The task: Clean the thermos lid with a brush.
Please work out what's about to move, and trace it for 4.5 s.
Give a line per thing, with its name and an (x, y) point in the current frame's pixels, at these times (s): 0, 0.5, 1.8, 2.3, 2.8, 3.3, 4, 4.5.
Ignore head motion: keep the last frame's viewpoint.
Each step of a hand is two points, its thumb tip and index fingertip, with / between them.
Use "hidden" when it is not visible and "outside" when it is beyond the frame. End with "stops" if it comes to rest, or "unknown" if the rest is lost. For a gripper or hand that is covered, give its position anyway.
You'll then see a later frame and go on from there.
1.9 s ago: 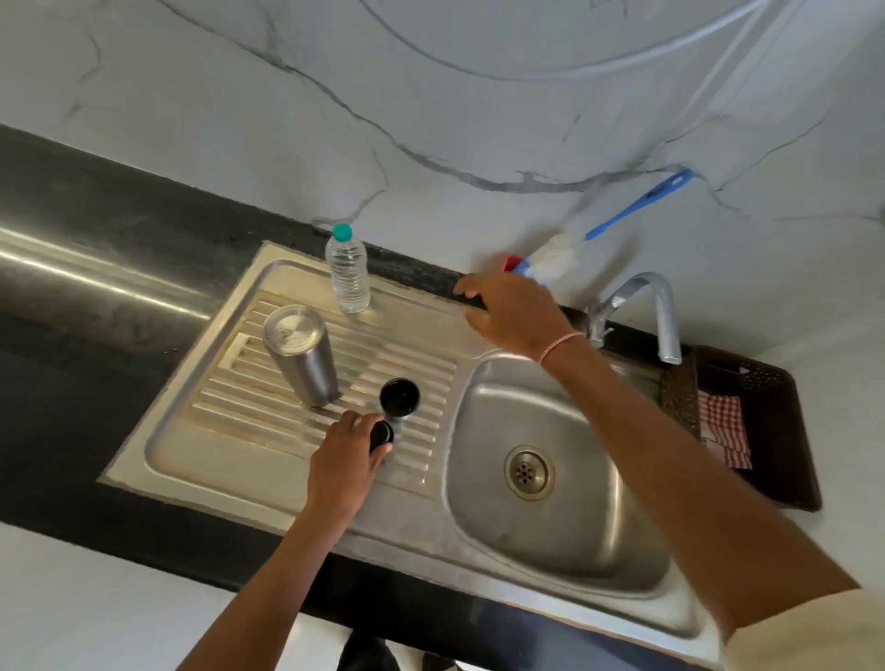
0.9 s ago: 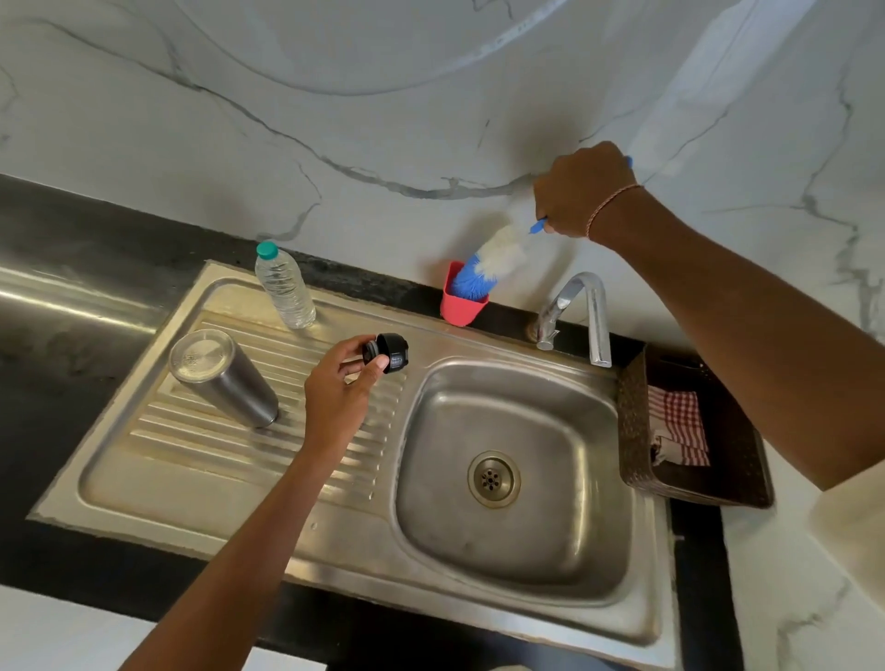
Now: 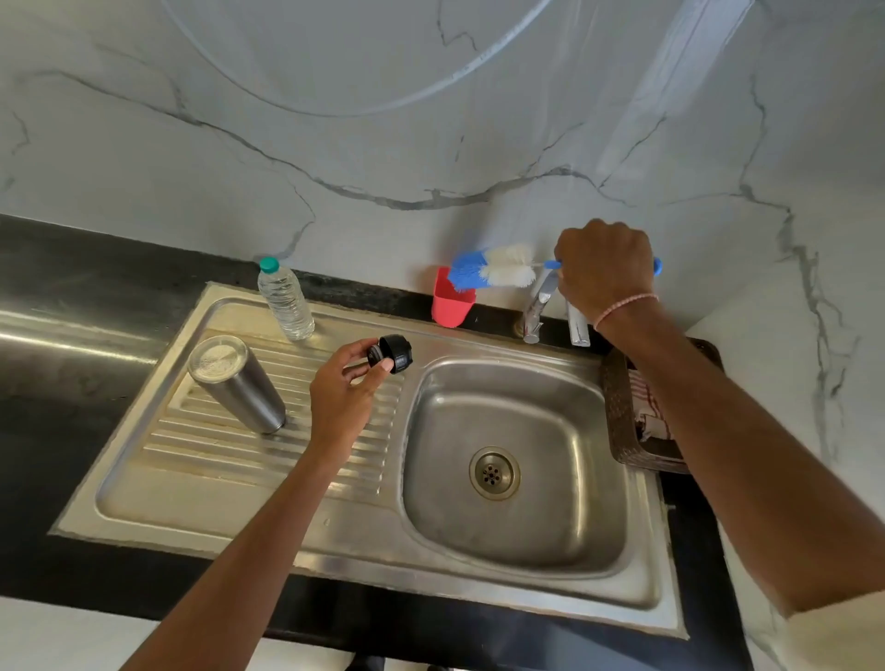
black thermos stopper: (391, 354) (396, 351) (450, 344) (491, 385) (499, 382) (502, 382) (492, 378) (486, 361)
blue and white bottle brush: (510, 267) (514, 282) (530, 417) (528, 395) (539, 400) (544, 400) (544, 414) (539, 411)
left hand: (386, 361)/(374, 342) (389, 359)/(378, 340) (441, 349)/(440, 348) (486, 389)/(489, 372) (488, 387)/(488, 363) (487, 389)/(494, 365) (474, 381)/(489, 360) (471, 369)/(481, 347)
right hand: (578, 265)/(579, 265) (611, 334)/(590, 334) (563, 472)/(547, 485) (552, 445)/(547, 463) (563, 447)/(554, 463) (568, 447)/(557, 461) (566, 455)/(574, 497) (555, 453)/(568, 498)

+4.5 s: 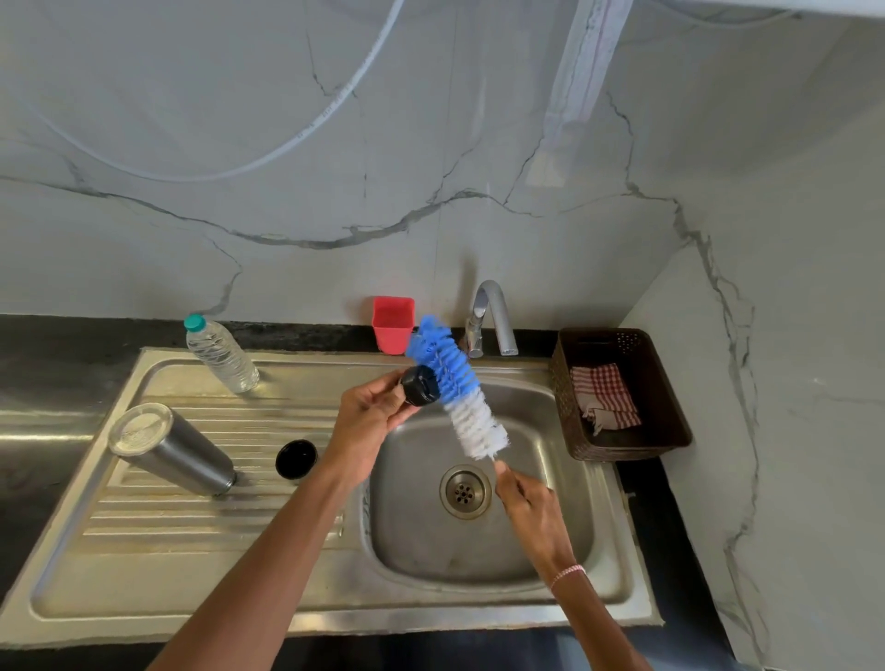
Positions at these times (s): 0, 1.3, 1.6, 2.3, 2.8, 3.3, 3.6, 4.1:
black thermos stopper: (419, 385) (417, 378) (436, 394) (410, 380) (406, 378) (405, 387) (416, 394) (407, 398)
blue and white bottle brush: (477, 425) (475, 433) (470, 419) (492, 418) (479, 430) (469, 430) (465, 400) (453, 404)
left hand: (405, 396)/(413, 372) (403, 388)/(406, 376) (421, 400)/(425, 386) (396, 388)/(399, 382) (393, 388)/(398, 383) (395, 396)/(396, 386) (409, 406)/(404, 399) (423, 422)/(423, 392)
right hand: (497, 464)/(515, 507) (499, 472)/(512, 519) (492, 458)/(504, 505) (520, 467)/(517, 499) (507, 475)/(515, 507) (496, 479)/(507, 509) (493, 444)/(495, 465) (487, 447)/(496, 473)

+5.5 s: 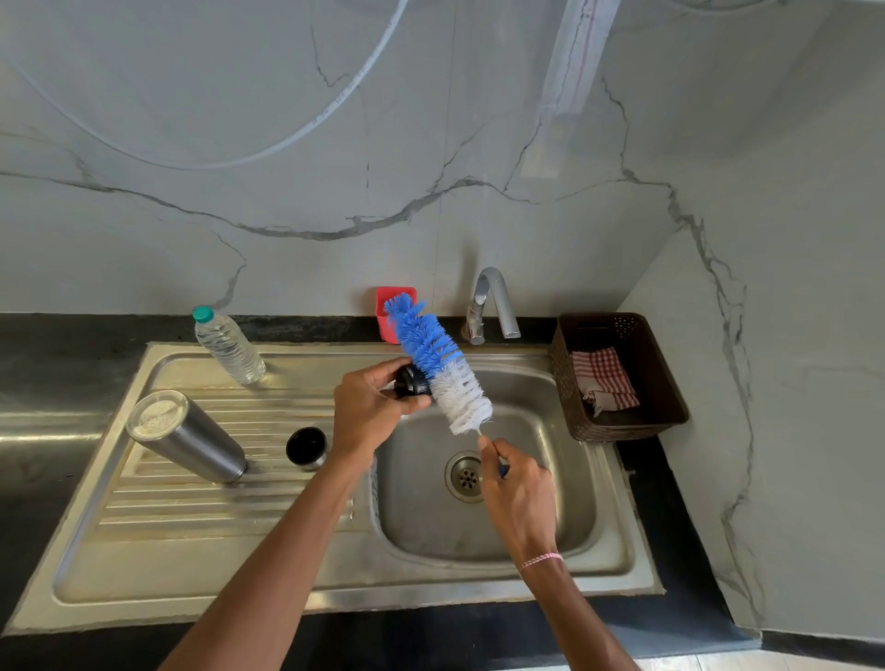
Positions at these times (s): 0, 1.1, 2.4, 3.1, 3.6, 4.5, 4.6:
black thermos stopper: (411, 382) (415, 378) (423, 379) (432, 368) (424, 370) (421, 374) (411, 366)
blue and white bottle brush: (460, 397) (459, 388) (462, 368) (470, 385) (464, 401) (458, 409) (459, 414)
left hand: (432, 405)/(412, 357) (436, 400)/(420, 354) (419, 405)/(422, 356) (426, 387)/(428, 354) (422, 390)/(419, 357) (422, 390)/(414, 360) (413, 381)/(407, 351)
right hand: (485, 440)/(491, 475) (483, 431)/(487, 463) (489, 406)/(500, 447) (485, 423)/(498, 463) (481, 436)/(492, 472) (487, 440)/(493, 479) (490, 446)/(497, 488)

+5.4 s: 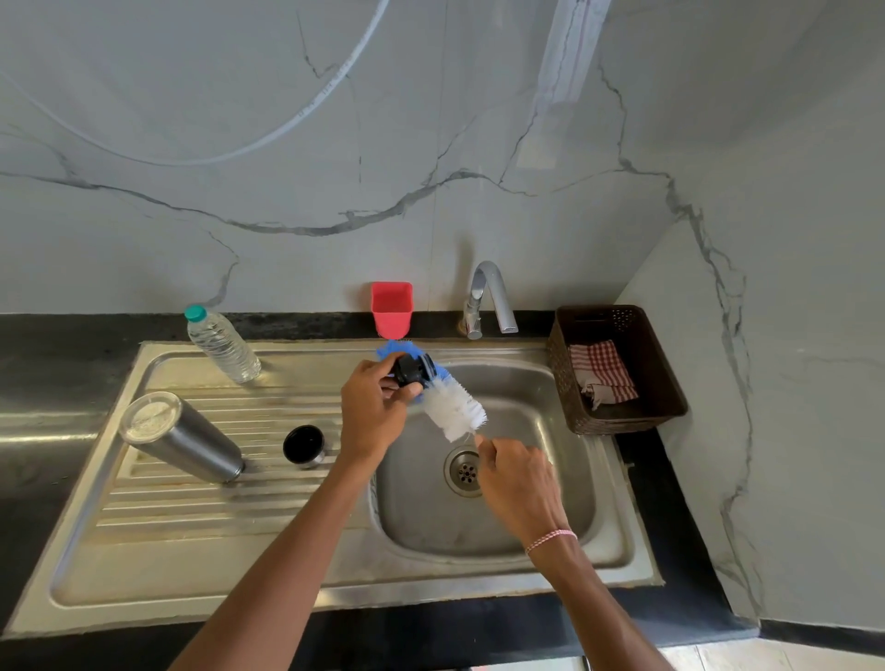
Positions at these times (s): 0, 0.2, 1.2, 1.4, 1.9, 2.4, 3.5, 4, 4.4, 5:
black thermos stopper: (413, 369) (397, 365) (421, 386) (411, 380) (390, 394) (375, 407) (310, 468) (306, 470) (313, 469) (313, 469)
steel thermos cup lid: (304, 445) (304, 445) (304, 445) (304, 445) (304, 445) (304, 445) (304, 445) (304, 445) (303, 428) (334, 376)
blue and white bottle brush: (454, 408) (451, 418) (453, 377) (463, 381) (442, 406) (433, 400) (428, 427) (425, 427) (431, 406) (431, 287)
left hand: (416, 387)/(403, 356) (402, 383)/(390, 350) (429, 400)/(423, 366) (410, 390)/(410, 366) (393, 409)/(393, 380) (379, 424)/(367, 388) (325, 480)/(308, 452) (324, 465)/(292, 454) (312, 440)/(309, 450) (320, 371)/(325, 368)
right hand: (483, 436)/(490, 477) (491, 450)/(500, 490) (482, 418)/(485, 451) (491, 422)/(503, 464) (465, 443)/(486, 482) (462, 435)/(477, 471) (456, 458)/(461, 490) (454, 460)/(462, 492) (456, 444)/(454, 466) (468, 292)/(477, 292)

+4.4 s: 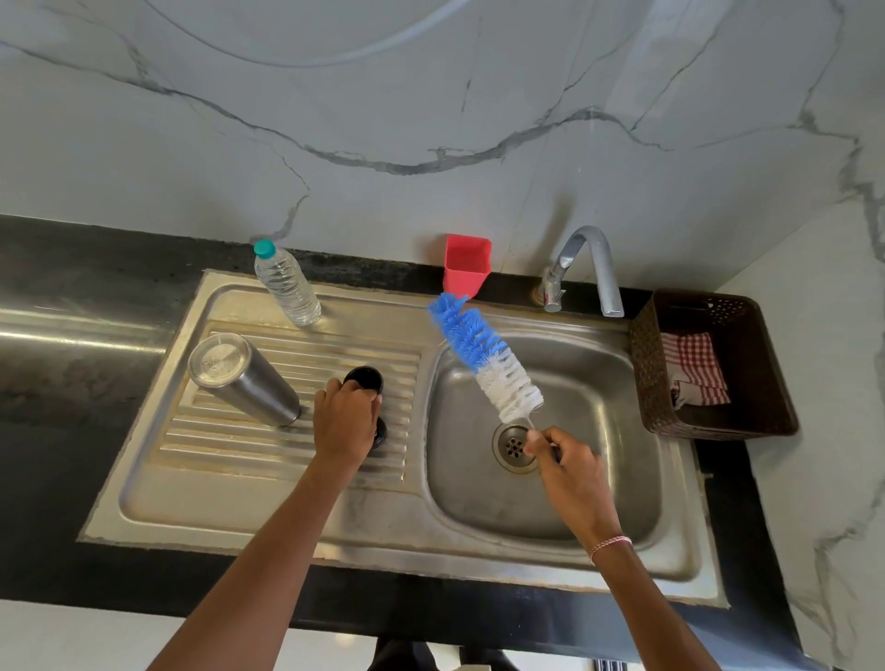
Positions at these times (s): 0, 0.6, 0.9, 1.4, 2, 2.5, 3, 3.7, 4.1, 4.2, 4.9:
steel thermos cup lid: (362, 383) (404, 335) (401, 335) (403, 339) (420, 344) (458, 342) (484, 360) (508, 377) (507, 379) (501, 370) (472, 363)
blue and white bottle brush: (509, 386) (531, 251) (505, 240) (524, 213) (549, 299) (546, 431) (557, 433) (558, 387) (559, 392) (552, 380) (522, 386)
left hand: (373, 399)/(368, 408) (392, 330)/(396, 326) (391, 331)/(401, 337) (392, 333)/(399, 352) (409, 337)/(418, 353) (457, 331)/(477, 339) (481, 355)/(488, 367) (482, 372)/(509, 361) (482, 376)/(495, 392) (480, 370)/(499, 377) (492, 375)/(501, 360)
right hand: (534, 432)/(528, 455) (576, 264)/(585, 265) (544, 218)/(551, 215) (577, 189)/(600, 182) (578, 355)/(579, 362) (574, 482)/(571, 506) (580, 484)/(587, 521) (579, 430)/(591, 474) (573, 439)/(580, 480) (571, 428)/(583, 472) (548, 433)/(553, 471)

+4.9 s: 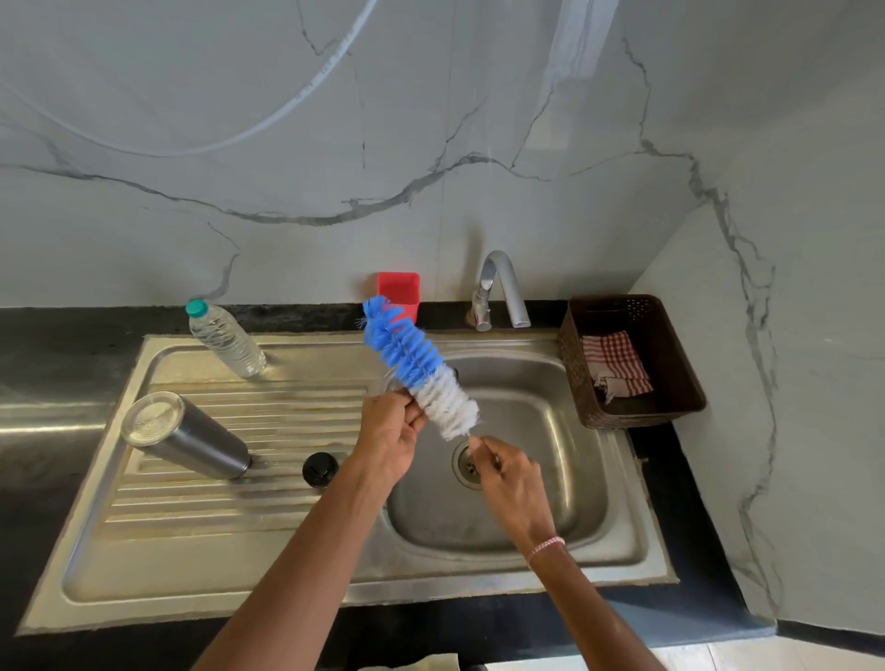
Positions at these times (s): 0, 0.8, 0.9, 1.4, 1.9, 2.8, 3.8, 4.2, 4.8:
steel thermos cup lid: (401, 387) (414, 392) (425, 394) (422, 390) (403, 401) (392, 369) (380, 338) (369, 328) (369, 324)
blue and white bottle brush: (447, 401) (462, 394) (460, 381) (462, 379) (458, 404) (502, 404) (453, 395) (441, 383) (451, 378)
left hand: (420, 395)/(426, 380) (397, 391)/(407, 384) (406, 391)/(416, 383) (400, 385)/(416, 382) (382, 394)/(400, 396) (397, 359)/(394, 356) (385, 318)/(383, 322) (376, 308)/(383, 322) (375, 305)/(383, 321)
right hand: (475, 440)/(485, 476) (497, 430)/(511, 454) (494, 417)/(509, 443) (497, 416)/(508, 443) (488, 439)/(498, 469) (533, 445)/(534, 470) (495, 449)/(501, 440) (491, 422)/(484, 431) (510, 433)/(513, 424)

